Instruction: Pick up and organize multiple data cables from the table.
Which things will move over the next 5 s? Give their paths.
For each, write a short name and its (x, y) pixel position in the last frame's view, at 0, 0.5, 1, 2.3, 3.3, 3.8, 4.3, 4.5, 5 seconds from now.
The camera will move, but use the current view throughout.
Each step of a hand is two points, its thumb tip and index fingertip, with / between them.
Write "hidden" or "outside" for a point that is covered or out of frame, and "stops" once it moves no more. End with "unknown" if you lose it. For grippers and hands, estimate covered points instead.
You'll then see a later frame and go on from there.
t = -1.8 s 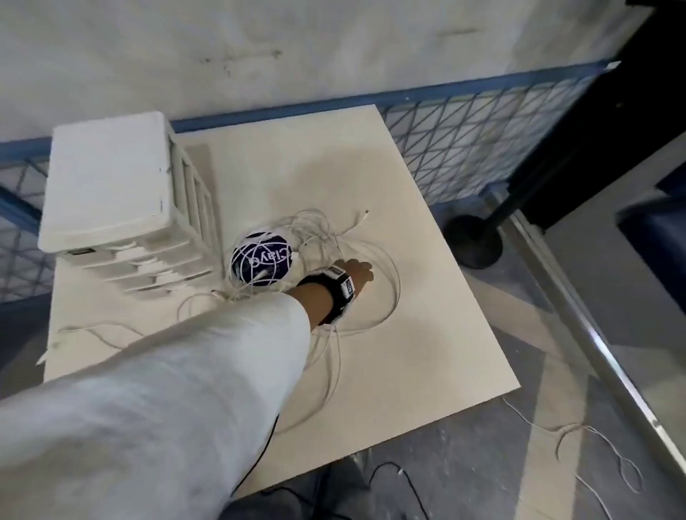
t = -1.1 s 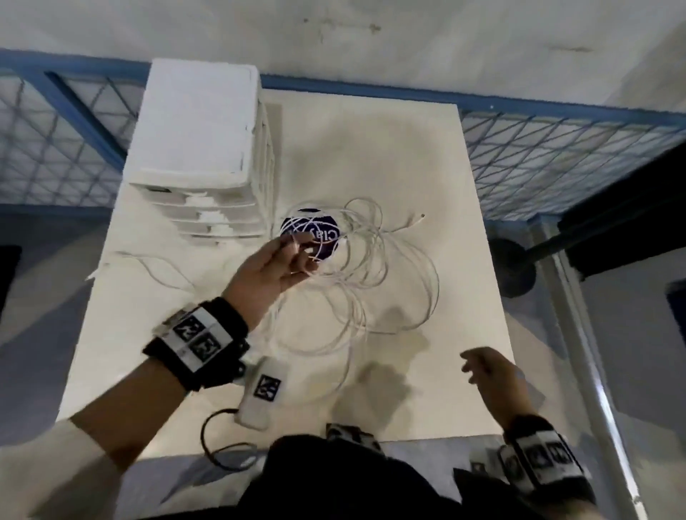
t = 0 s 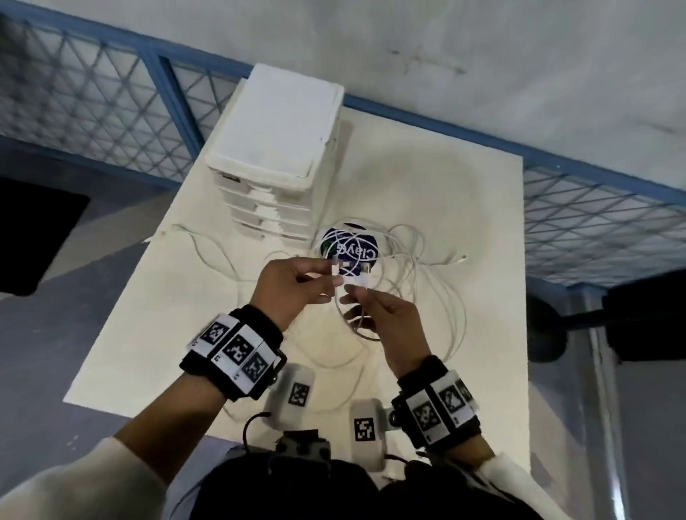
bunch of white data cables: (359, 295) (367, 297) (370, 307) (325, 311) (323, 313) (326, 314) (328, 314) (346, 310) (350, 314)
left hand: (339, 280)/(339, 269) (339, 253)/(348, 251) (347, 270)/(345, 270) (310, 283)/(330, 257) (254, 309)/(265, 292) (277, 289)/(276, 299) (248, 276)/(249, 270) (307, 270)/(316, 267) (319, 253)/(318, 252)
right hand: (360, 289)/(345, 293) (404, 305)/(392, 301) (419, 312)/(408, 314) (390, 275)/(377, 278) (412, 291)/(398, 294) (426, 278)/(413, 291) (470, 282)/(457, 293) (444, 295)/(434, 305) (425, 313)/(412, 316)

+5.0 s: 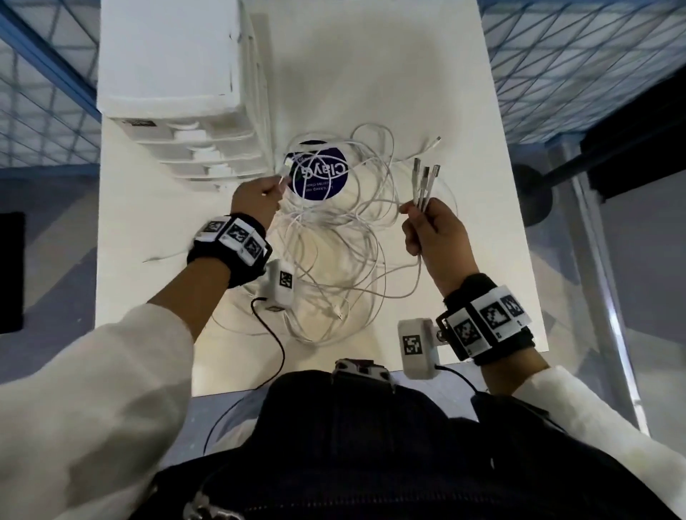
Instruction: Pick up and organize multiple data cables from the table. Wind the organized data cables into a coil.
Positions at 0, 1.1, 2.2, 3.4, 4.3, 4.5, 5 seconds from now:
bunch of white data cables: (338, 236) (339, 237) (347, 207) (346, 212) (305, 213) (304, 203) (296, 242)
left hand: (284, 183)/(283, 182) (322, 287)/(340, 277) (337, 177)/(345, 97) (346, 156)/(372, 167) (75, 43)/(76, 55) outside (235, 128)/(242, 120)
right hand: (414, 208)/(401, 214) (406, 195)/(388, 200) (332, 179)/(332, 207) (330, 172)/(316, 194) (328, 203)/(346, 229) (350, 198)/(358, 220) (313, 213)/(314, 209)

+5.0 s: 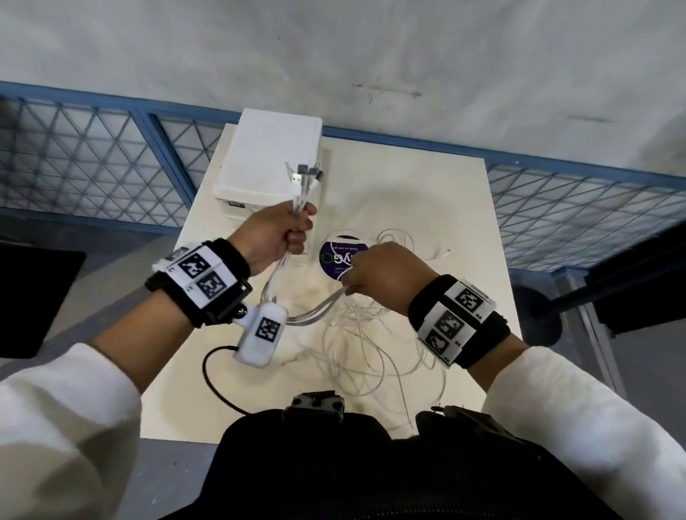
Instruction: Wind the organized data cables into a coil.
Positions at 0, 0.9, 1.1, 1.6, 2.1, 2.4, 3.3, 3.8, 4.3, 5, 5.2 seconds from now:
bunch of white data cables: (327, 302) (351, 292) (353, 287) (344, 282) (329, 268) (315, 238) (326, 234) (315, 228) (271, 212) (294, 228) (318, 237)
left hand: (304, 219)/(312, 214) (341, 256)/(331, 259) (317, 221)/(314, 234) (235, 165)/(234, 189) (268, 175)/(273, 200) (287, 180)/(281, 218) (344, 209)/(360, 215) (314, 192)/(335, 211) (254, 166)/(271, 184) (299, 202)/(303, 203) (329, 210)/(344, 225)
right hand: (344, 283)/(344, 281) (338, 251)/(350, 251) (350, 225)/(362, 231) (386, 197)/(387, 204) (377, 193)/(370, 221) (349, 242)/(385, 179) (337, 212)/(324, 207) (319, 230)/(332, 178) (324, 266)/(317, 282) (320, 287)/(312, 281) (319, 256)/(313, 255)

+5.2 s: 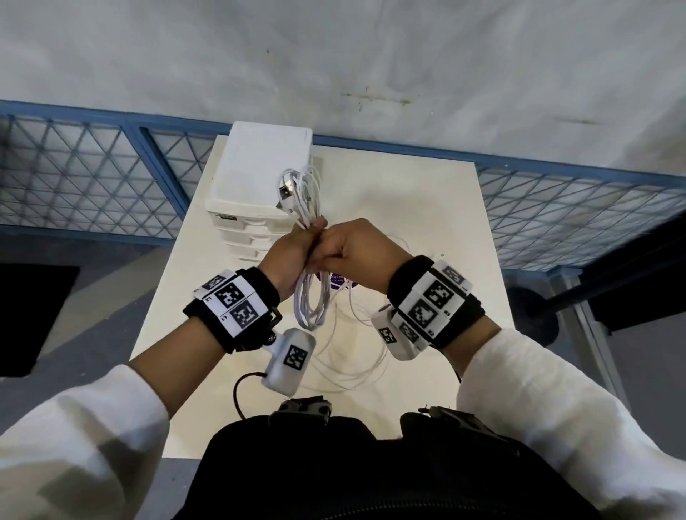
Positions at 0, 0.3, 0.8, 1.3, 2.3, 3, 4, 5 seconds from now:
bunch of white data cables: (310, 249) (314, 248) (313, 263) (252, 238) (298, 230) (192, 203) (307, 243) (310, 237)
left hand: (320, 221)/(336, 235) (323, 211)/(334, 233) (340, 262)/(331, 276) (269, 208)/(264, 236) (302, 200)/(311, 226) (171, 157)/(198, 188) (336, 233)/(329, 239) (321, 204)/(341, 227)
right hand: (311, 268)/(305, 267) (317, 258)/(320, 256) (327, 254)/(347, 234) (383, 223)/(381, 239) (334, 241)/(337, 213) (372, 264)/(365, 262) (331, 230)/(335, 232) (330, 234)/(314, 236)

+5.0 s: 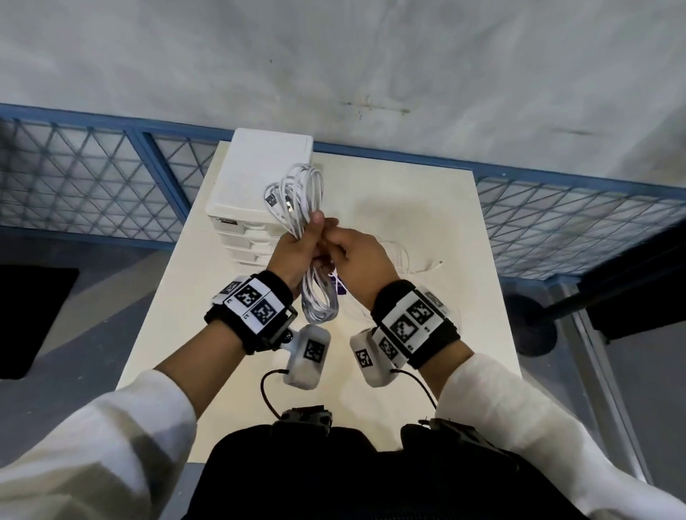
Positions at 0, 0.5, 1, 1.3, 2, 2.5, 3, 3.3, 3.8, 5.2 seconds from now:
bunch of white data cables: (309, 241) (290, 226) (224, 198) (244, 192) (316, 241) (305, 243) (271, 240) (311, 245) (331, 249) (326, 230)
left hand: (320, 209)/(340, 232) (294, 194)/(301, 222) (221, 158)/(242, 187) (253, 157)/(258, 189) (344, 221)/(336, 244) (334, 248)/(328, 237) (296, 223)/(297, 245) (327, 218)/(342, 236) (343, 216)/(347, 257) (346, 217)/(345, 223)
right hand: (328, 239)/(313, 241) (347, 245)/(341, 226) (386, 258)/(375, 252) (349, 294)/(342, 293) (319, 262)/(363, 253) (355, 241)/(361, 245) (405, 209)/(399, 212) (373, 235)/(364, 222) (351, 258)/(331, 246) (321, 272)/(332, 267)

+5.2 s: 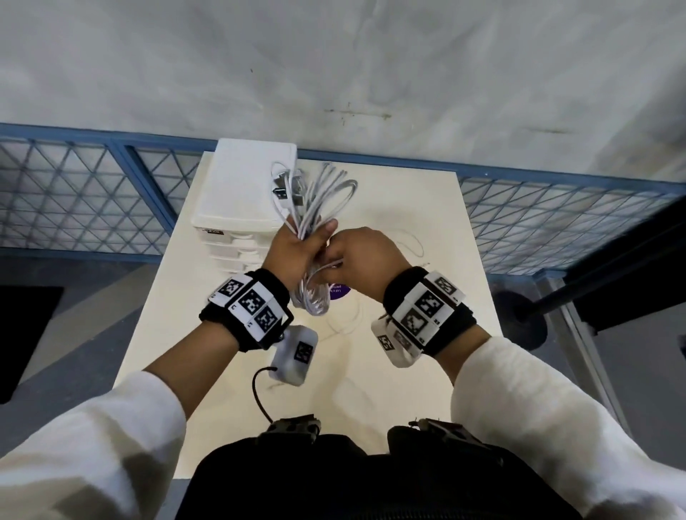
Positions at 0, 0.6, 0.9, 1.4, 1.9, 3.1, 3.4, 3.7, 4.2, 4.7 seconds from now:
bunch of white data cables: (312, 236) (318, 252) (296, 261) (285, 249) (318, 256) (262, 228) (260, 227) (269, 240) (322, 255) (326, 273)
left hand: (331, 222)/(330, 229) (355, 267)/(352, 239) (313, 268)/(314, 267) (299, 213)/(292, 253) (327, 212)/(353, 238) (256, 198)/(265, 228) (255, 196)/(265, 222) (282, 209)/(282, 237) (341, 234)/(348, 248) (354, 280)/(355, 272)
right hand: (309, 278)/(320, 273) (328, 278)/(330, 266) (373, 241)/(371, 245) (368, 224)/(360, 235) (320, 252)/(315, 226) (367, 271)/(338, 254) (346, 304)/(327, 285) (328, 305)/(314, 305) (305, 311)/(329, 284) (335, 281)/(358, 281)

